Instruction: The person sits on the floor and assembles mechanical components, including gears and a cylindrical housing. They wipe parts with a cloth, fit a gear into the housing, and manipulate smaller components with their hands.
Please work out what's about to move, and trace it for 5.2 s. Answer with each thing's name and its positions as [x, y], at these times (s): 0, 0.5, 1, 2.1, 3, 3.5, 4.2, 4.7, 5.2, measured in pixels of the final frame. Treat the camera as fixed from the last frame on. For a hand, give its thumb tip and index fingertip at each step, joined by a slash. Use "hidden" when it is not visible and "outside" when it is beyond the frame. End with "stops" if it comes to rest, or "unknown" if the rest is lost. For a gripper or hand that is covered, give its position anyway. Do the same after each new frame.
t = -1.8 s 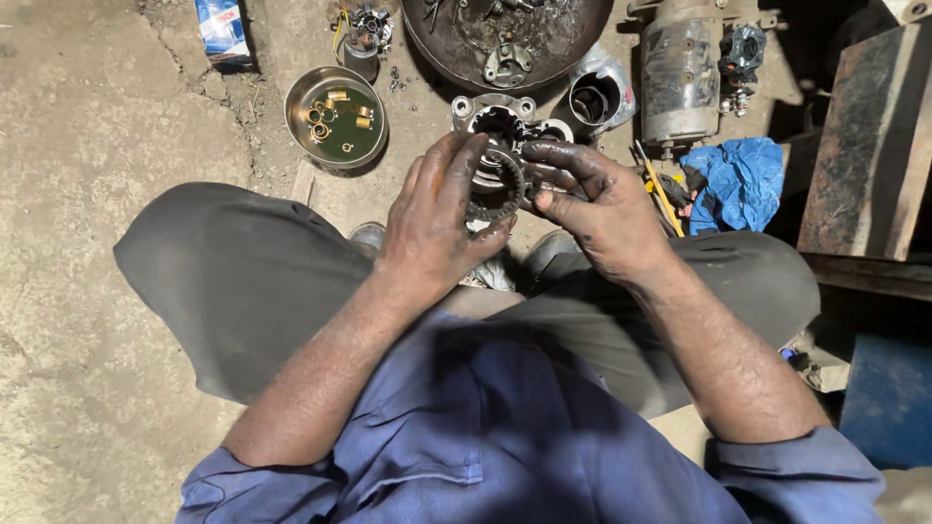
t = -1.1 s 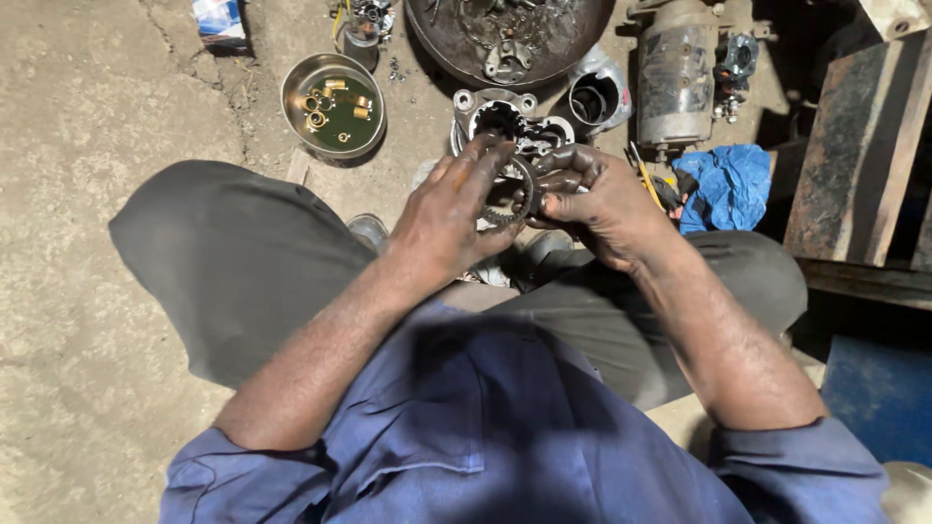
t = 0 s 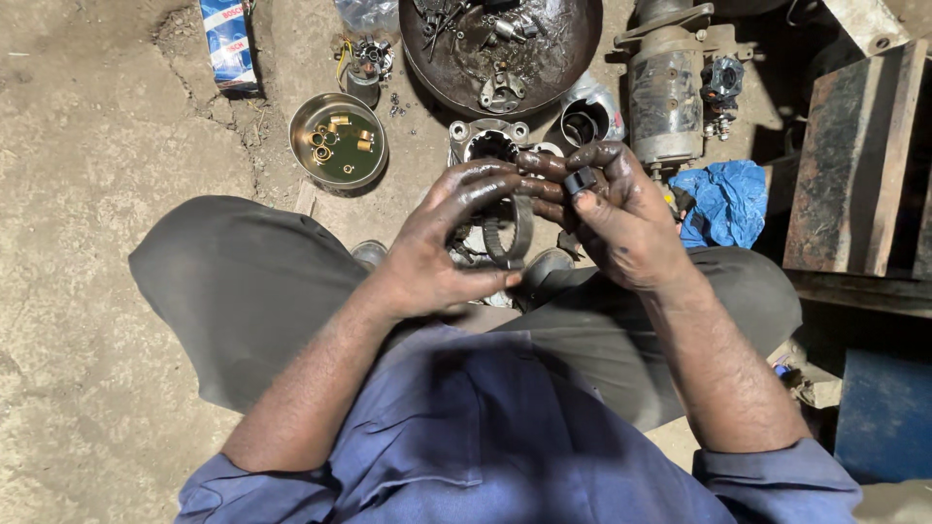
internal-toothed ring gear: [505, 230] [522, 237] [523, 236] [517, 222] hidden hidden [704, 209] [622, 262] [584, 242]
starter drive pinion assembly: hidden hidden hidden hidden hidden hidden hidden [321, 307] [268, 328]
grey rag with blue checks: [488, 294] [488, 294] [488, 294] [488, 294] [488, 294] [435, 291] [392, 314] stops
small black rubber block: [580, 183] [575, 184] [557, 202] hidden hidden hidden hidden hidden hidden
left hand: [515, 282]/[514, 179] [520, 293]/[518, 191] [519, 283]/[526, 191] [540, 265]/[507, 168] unknown
right hand: [586, 192]/[573, 153] [578, 193]/[568, 171] [570, 215]/[567, 193] [552, 244]/[554, 185] [707, 206]/[667, 226] [717, 230]/[669, 242] [806, 220]/[704, 224] [794, 251]/[612, 245] [652, 237]/[576, 226]

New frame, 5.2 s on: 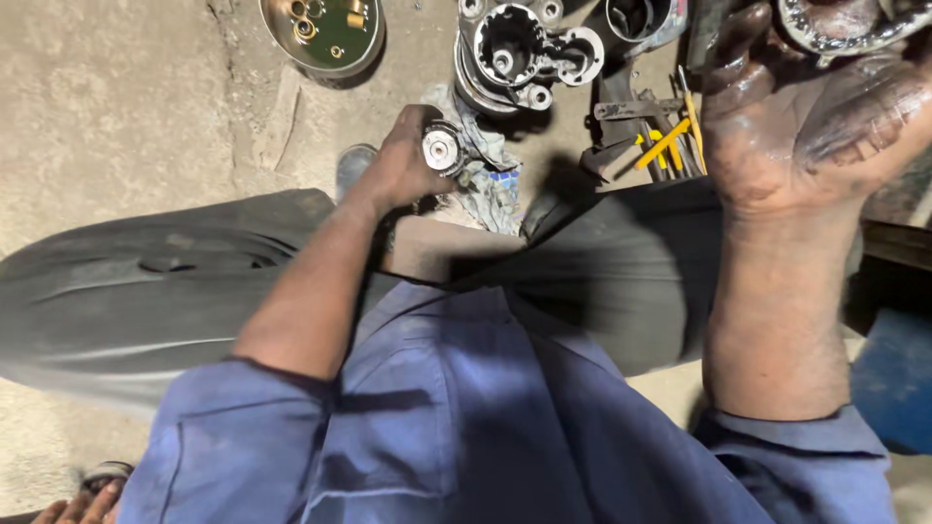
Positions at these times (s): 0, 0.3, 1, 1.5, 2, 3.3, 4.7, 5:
internal-toothed ring gear: [849, 17] [854, 17] [629, 58] [511, 44] [501, 32] [510, 42] outside [544, 21]
starter drive pinion assembly: [444, 148] [463, 130] [432, 116] [425, 77] [357, 83] [526, 157] [464, 219] [464, 219]
left hand: [455, 185]/[434, 117] [459, 181]/[444, 88] [462, 138]/[425, 56] [436, 59]/outside [305, 11]/outside [490, 131]/[505, 69] [432, 51]/[426, 43] [476, 39]/[462, 36]
right hand: [920, 6]/[852, 1] outside [690, 32]/[633, 17] [557, 32]/[514, 18] [492, 26]/[483, 8] [558, 34]/[497, 39] outside outside

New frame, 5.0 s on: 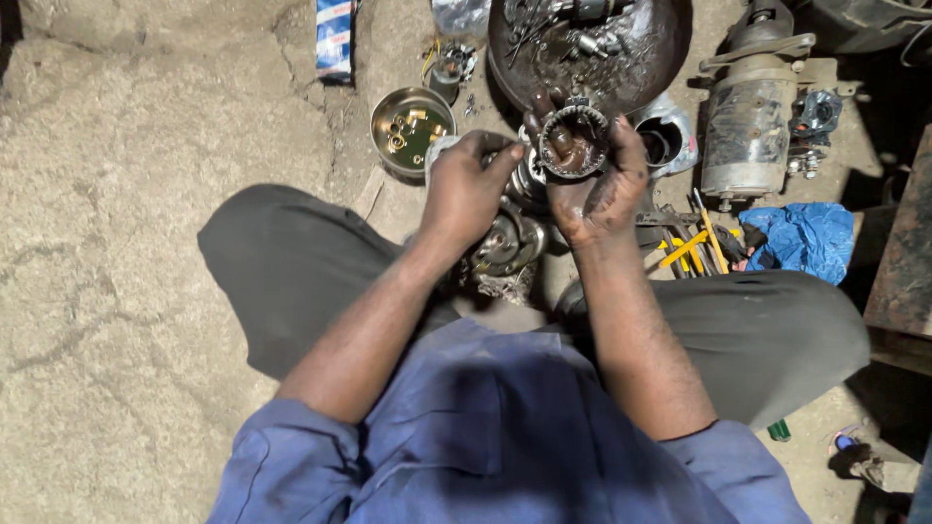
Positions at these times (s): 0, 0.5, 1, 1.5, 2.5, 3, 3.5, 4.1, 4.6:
internal-toothed ring gear: [574, 141] [563, 146] [565, 143] [545, 152] [570, 137] [595, 126] [752, 78] [785, 108] [816, 94]
starter drive pinion assembly: [504, 242] [504, 242] [504, 242] [504, 242] [490, 147] [528, 136] [638, 92] hidden hidden
grey rag with blue checks: [441, 154] [441, 154] [441, 154] [441, 154] hidden hidden [470, 203] [671, 144] [685, 152]
left hand: [521, 150]/[510, 148] [521, 159]/[522, 157] [526, 173]/[519, 154] [530, 178]/[526, 148] [423, 82]/[423, 75] [520, 57]/[511, 42] [472, 201]/[446, 199] [715, 154]/[697, 79] [676, 175]/[707, 136]
right hand: [621, 123]/[589, 91] [600, 126]/[584, 115] [588, 123]/[579, 111] [565, 131]/[541, 134] [628, 120]/[563, 95] [649, 105]/[586, 74] [866, 60]/[792, 10] [773, 136]/[797, 59] [893, 95]/[825, 40]

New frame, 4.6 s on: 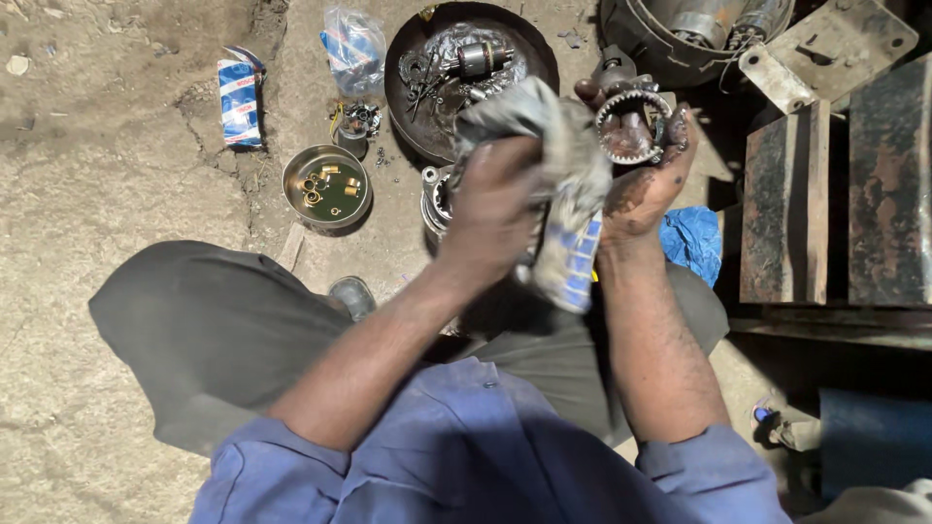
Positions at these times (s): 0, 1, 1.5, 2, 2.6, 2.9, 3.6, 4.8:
internal-toothed ring gear: [635, 127] [632, 141] [640, 141] [696, 143] [689, 179] [651, 203] [673, 176] [593, 171]
starter drive pinion assembly: hidden [584, 133] [588, 137] [615, 149] [604, 206] [562, 232] [588, 212] [533, 217]
grey rag with blue checks: [553, 182] [536, 156] [583, 216] [509, 159] [524, 151] [489, 180] [497, 206] [474, 196]
left hand: [548, 202]/[562, 167] [523, 177]/[521, 153] [566, 205]/[566, 185] [491, 133]/[509, 123] [544, 115]/[550, 112] [534, 106]/[523, 90] [524, 149]/[545, 155] [477, 185]/[492, 169]
right hand: [686, 123]/[631, 86] [684, 124]/[624, 95] [657, 133]/[633, 111] [748, 132]/[686, 106] [739, 159]/[655, 152] [714, 178]/[614, 186] [725, 152]/[654, 160] [645, 148]/[558, 151]

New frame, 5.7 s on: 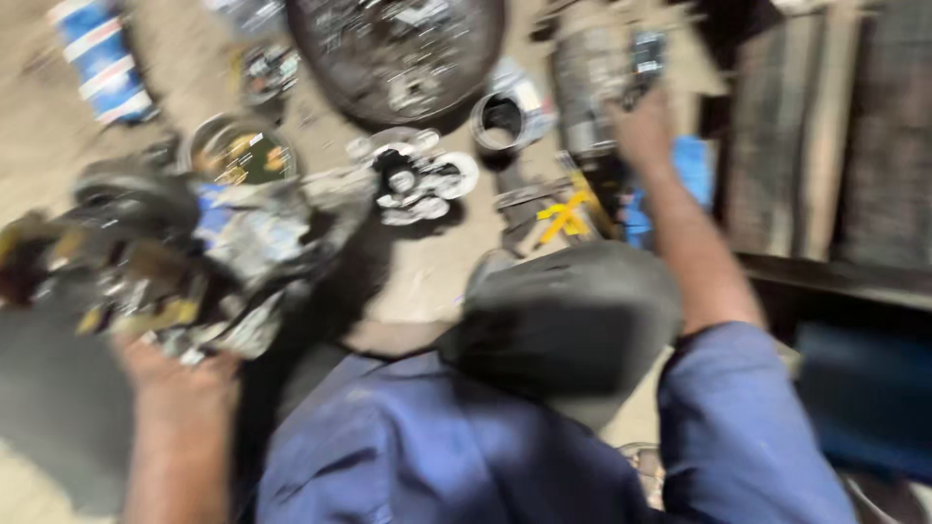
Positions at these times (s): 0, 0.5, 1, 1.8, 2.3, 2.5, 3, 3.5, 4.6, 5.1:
starter drive pinion assembly: [124, 255] [122, 254] [259, 201] [410, 178] [400, 135] [395, 136] [364, 164] [244, 180] [336, 179] [362, 207]
grey rag with blue checks: [269, 247] [271, 252] [369, 204] [420, 260] [419, 256] [429, 216] [419, 211] [441, 286] [689, 154] [419, 217]
left hand: [105, 259]/[160, 232] [118, 277]/[157, 249] [196, 223]/[268, 179] [337, 214]/[392, 186] [384, 193]/[378, 211] [364, 194]/[411, 184] [381, 175]/[378, 123] [202, 151]/[258, 101] [287, 199]/[341, 166] [339, 232]/[352, 175]
right hand: [602, 100]/[657, 79] [581, 133]/[650, 94] [400, 155]/[383, 142] [446, 120]/[411, 116] [388, 272]/[392, 186] [404, 231]/[439, 175] [420, 180]/[425, 150] [457, 281]/[445, 242] [834, 137]/[810, 88] [416, 247]/[417, 219]

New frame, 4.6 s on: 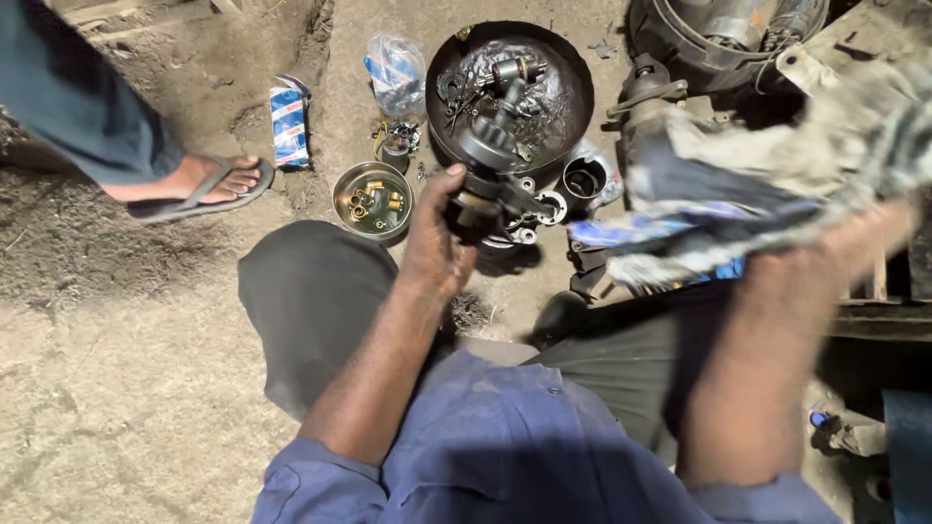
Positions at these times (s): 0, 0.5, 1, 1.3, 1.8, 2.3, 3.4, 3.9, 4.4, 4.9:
starter drive pinion assembly: [486, 167] [513, 178] [526, 170] [525, 180] [548, 180] hidden [553, 205] [521, 272] [490, 244] [490, 231]
grey rag with blue checks: [757, 182] [533, 214] [562, 224] [572, 217] [573, 240] [503, 186] [565, 258] [545, 279] [522, 260] [585, 251]
left hand: [457, 171]/[485, 164] [499, 188]/[504, 160] [510, 187]/[474, 143] [478, 153]/[496, 143] [513, 184]/[509, 177] [479, 220]/[495, 180] [512, 178]/[517, 152] [513, 215]/[546, 221] [466, 202]/[492, 201] [461, 185]/[491, 186]
right hand: [883, 161]/[856, 127] [528, 237]/[529, 217] [534, 258]/[530, 238] [531, 249]/[544, 220] [542, 271]/[544, 254] [461, 224]/[486, 158] [567, 261]/[576, 236] [556, 293]/[579, 197] [510, 281]/[529, 239] [583, 259]/[583, 220]

